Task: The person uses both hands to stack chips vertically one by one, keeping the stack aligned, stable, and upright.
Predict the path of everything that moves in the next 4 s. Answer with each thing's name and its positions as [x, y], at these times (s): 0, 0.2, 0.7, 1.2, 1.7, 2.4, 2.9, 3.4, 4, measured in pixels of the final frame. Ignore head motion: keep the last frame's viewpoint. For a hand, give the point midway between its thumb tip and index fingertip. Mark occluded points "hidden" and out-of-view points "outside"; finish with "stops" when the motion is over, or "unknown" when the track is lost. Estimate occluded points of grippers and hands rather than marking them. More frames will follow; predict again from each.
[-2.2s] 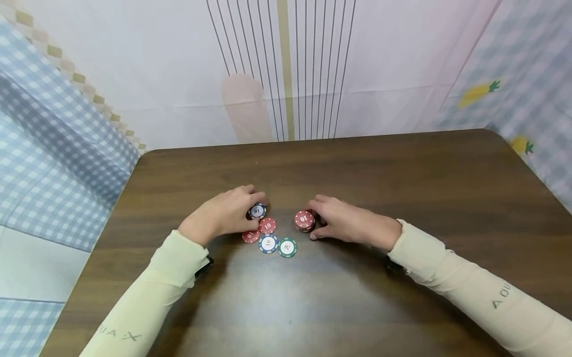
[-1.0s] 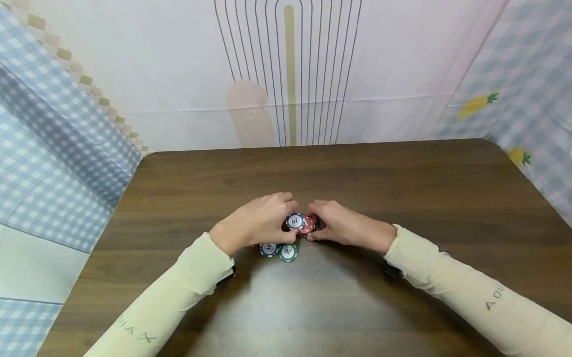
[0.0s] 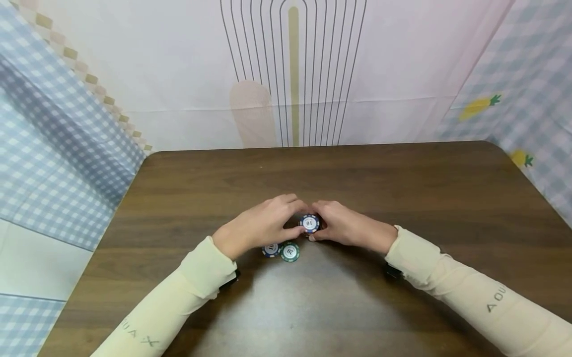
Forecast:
red poker chip: [255, 240] [255, 240] [255, 240] [255, 240] [253, 238] [273, 228] [297, 219] [308, 222] [309, 223]
left hand: [309, 221] [298, 221] [268, 226] [260, 239] [256, 238] [275, 228] [301, 218] [314, 219] [313, 217]

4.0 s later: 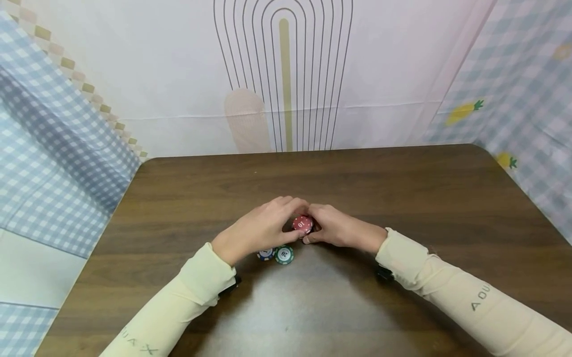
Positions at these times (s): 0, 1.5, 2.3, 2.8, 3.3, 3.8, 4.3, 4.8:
red poker chip: hidden [267, 233] [275, 223] [298, 220] [303, 224] stops
left hand: [307, 220] [271, 236] [276, 229] [302, 219] [308, 220] [304, 222] [282, 235] [272, 253]

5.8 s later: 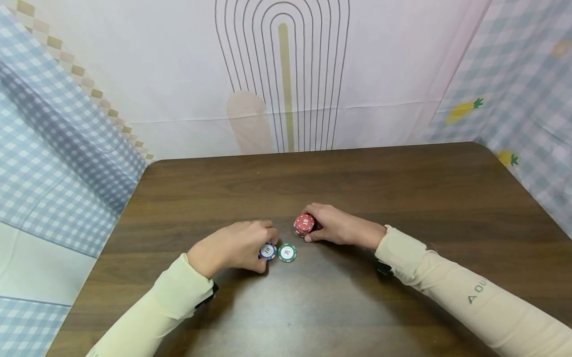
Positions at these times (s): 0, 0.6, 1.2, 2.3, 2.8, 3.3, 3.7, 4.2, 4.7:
blue and white poker chip: [267, 251] [296, 223] [305, 220] [305, 220] [305, 220] [305, 220] [305, 220] [305, 220] hidden
green and white poker chip: [287, 253] [287, 253] [287, 253] [287, 253] [287, 253] [288, 252] [288, 250] [298, 221] [305, 219]
left hand: [269, 253] [300, 225] [309, 221] [290, 237] [292, 254] [292, 254] [291, 251] [303, 224] [312, 219]

